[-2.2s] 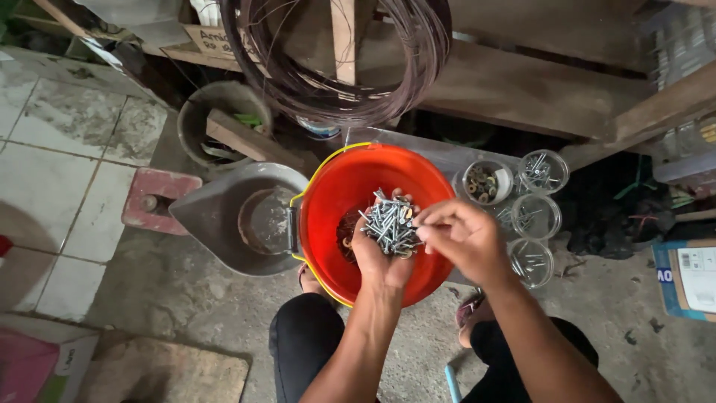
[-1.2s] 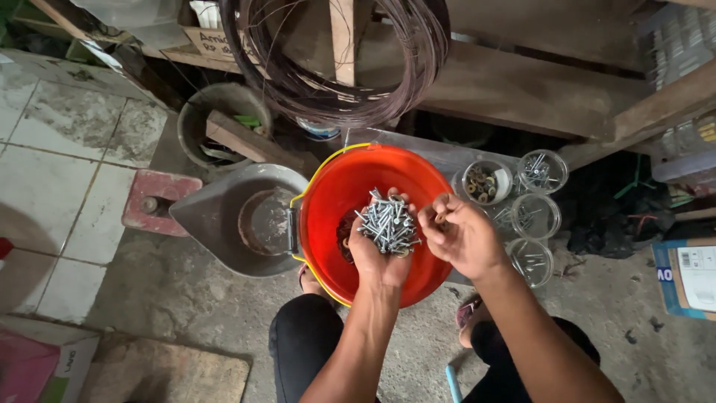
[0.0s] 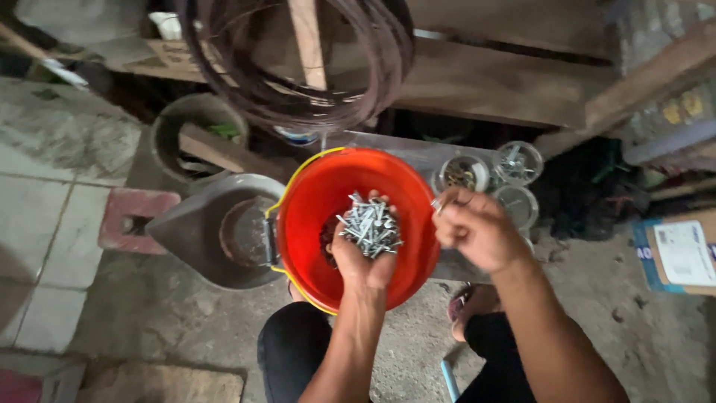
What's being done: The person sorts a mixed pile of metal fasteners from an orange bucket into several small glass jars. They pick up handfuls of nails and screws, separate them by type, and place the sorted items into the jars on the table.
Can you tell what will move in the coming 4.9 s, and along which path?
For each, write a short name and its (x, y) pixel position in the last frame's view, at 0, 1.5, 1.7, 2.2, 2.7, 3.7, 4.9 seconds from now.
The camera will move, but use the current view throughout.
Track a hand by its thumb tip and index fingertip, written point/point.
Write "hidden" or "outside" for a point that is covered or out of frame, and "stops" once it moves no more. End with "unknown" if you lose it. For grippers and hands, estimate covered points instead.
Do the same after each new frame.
short silver screw: (436, 205) hidden (476, 169) hidden hidden hidden hidden
silver screw: hidden hidden hidden hidden (395, 238) (420, 213) (509, 207)
right hand: (446, 214)/(436, 204) (463, 206)/(461, 201) (478, 178)/(477, 174) (446, 180)/(441, 170) (407, 241)/(400, 229) (420, 223)/(403, 208) (515, 205)/(519, 209)

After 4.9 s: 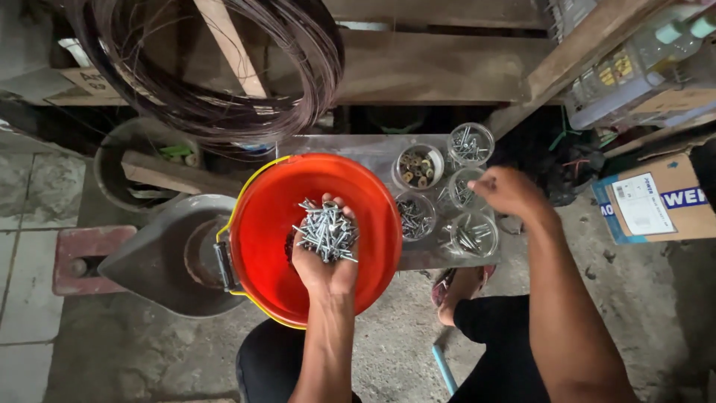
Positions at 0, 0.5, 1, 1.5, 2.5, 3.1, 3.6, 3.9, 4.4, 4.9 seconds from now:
handful of silver nails and screws: (328, 232) (330, 231) (327, 228) (324, 229) (324, 232) (314, 229) (314, 227) (315, 228) (312, 228) (320, 227)
small metal fastener: hidden hidden hidden (343, 238) (434, 155) hidden hidden hidden hidden hidden
left hand: (310, 221)/(317, 202) (313, 221)/(320, 202) (304, 217)/(313, 198) (304, 219)/(317, 200) (305, 224)/(312, 203) (284, 219)/(299, 202) (282, 221)/(299, 202) (280, 223)/(300, 204) (287, 220)/(295, 203) (298, 220)/(303, 200)
right hand: (472, 186)/(478, 188) (446, 160)/(432, 142) (401, 190)/(391, 188) (350, 247)/(344, 241) (434, 157)/(428, 147) (349, 225)/(334, 207) (348, 241)/(337, 215) (346, 233)/(332, 213) (353, 226)/(340, 214) (335, 264)/(333, 239)

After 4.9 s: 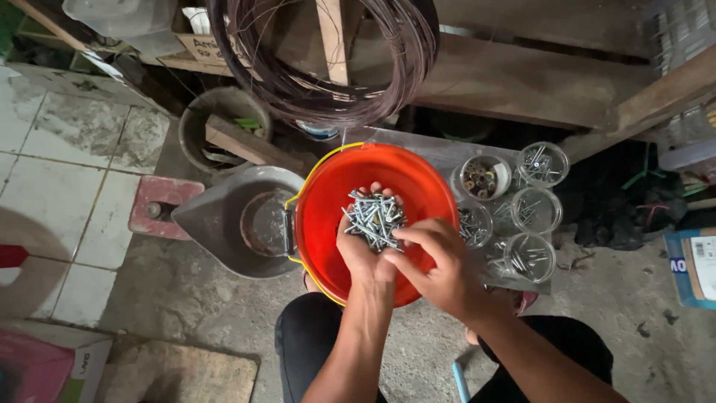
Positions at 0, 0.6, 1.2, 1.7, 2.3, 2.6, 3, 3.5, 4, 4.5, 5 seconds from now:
handful of silver nails and screws: (375, 218) (380, 216) (382, 221) (385, 224) (389, 222) (390, 225) (393, 224) (397, 224) (390, 220) (393, 225) (394, 227)
long silver nail: hidden (389, 222) (429, 206) (543, 209) hidden hidden hidden hidden hidden hidden hidden
long silver nail: hidden hidden hidden hidden hidden hidden hidden hidden hidden (393, 230) (551, 207)
left hand: (355, 207)/(364, 189) (364, 199)/(378, 193) (363, 208)/(373, 191) (365, 211)/(377, 192) (377, 208)/(390, 194) (374, 204)/(387, 197) (377, 205)/(391, 195) (377, 207)/(393, 194) (381, 209)/(395, 200) (380, 212)/(392, 197) (378, 217)/(391, 200)
right hand: (387, 256)/(390, 231) (391, 236)/(388, 221) (454, 211)/(445, 202) (554, 203)/(552, 202) (403, 234)/(396, 216) (400, 227)/(395, 207) (406, 220)/(404, 213) (415, 219)/(405, 211) (392, 236)/(386, 230) (403, 240)/(396, 234) (562, 194)/(565, 205)

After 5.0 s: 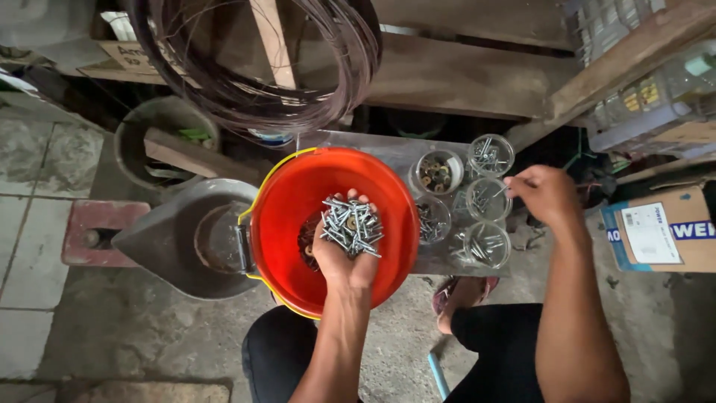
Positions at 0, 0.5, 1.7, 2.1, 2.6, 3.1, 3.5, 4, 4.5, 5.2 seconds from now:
long silver nail: hidden hidden hidden (356, 212) (369, 216) (491, 186) (466, 194) hidden hidden hidden
right hand: (507, 178)/(511, 188) (494, 182)/(503, 198) (390, 219)/(384, 204) (366, 220)/(361, 213) (378, 213)/(373, 211) (506, 179)/(507, 179) (471, 200)/(469, 191) (422, 210)/(416, 199) (363, 249)/(357, 244) (378, 234)/(375, 224)

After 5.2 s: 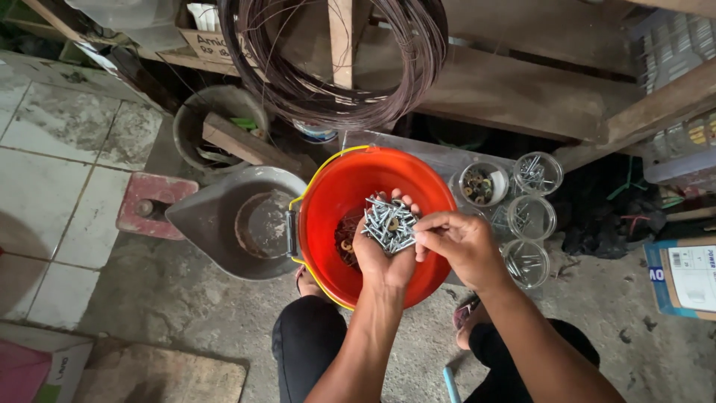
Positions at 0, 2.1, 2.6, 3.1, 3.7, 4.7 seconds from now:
handful of silver nails and screws: (389, 224) hidden hidden (379, 221) (375, 220) (381, 222)
right hand: (418, 238)/(416, 228) (509, 212)/(506, 200) (525, 200)/(526, 194) (409, 240)/(407, 225) (405, 249)/(402, 237) (464, 239)/(462, 240)

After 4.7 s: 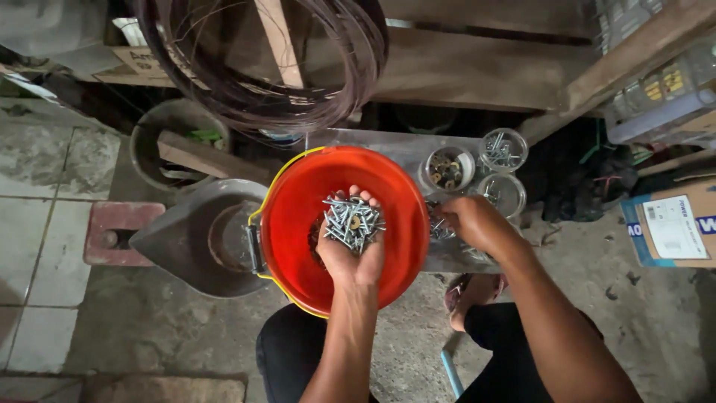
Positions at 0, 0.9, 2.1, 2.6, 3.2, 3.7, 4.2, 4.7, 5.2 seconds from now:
handful of silver nails and screws: (354, 221) (352, 225) (404, 220) (372, 220) (335, 214) (311, 218) (320, 220) (353, 224) (358, 222)
small bunch of silver nails: hidden hidden hidden hidden (373, 229) (372, 217) (372, 202) (362, 207) hidden
left hand: (336, 213)/(340, 191) (337, 213)/(344, 194) (375, 206)/(395, 196) (335, 204)/(362, 197) (298, 203)/(316, 191) (284, 206)/(296, 193) (298, 207)/(307, 192) (333, 208)/(346, 194) (337, 207)/(350, 194)
right hand: (442, 224)/(440, 226) (506, 180)/(498, 174) (459, 206)/(426, 194) (421, 194)/(387, 185) (383, 200)/(372, 198) (385, 196)/(372, 193) (391, 199)/(376, 184) (370, 205)/(356, 193) (378, 205)/(357, 181)

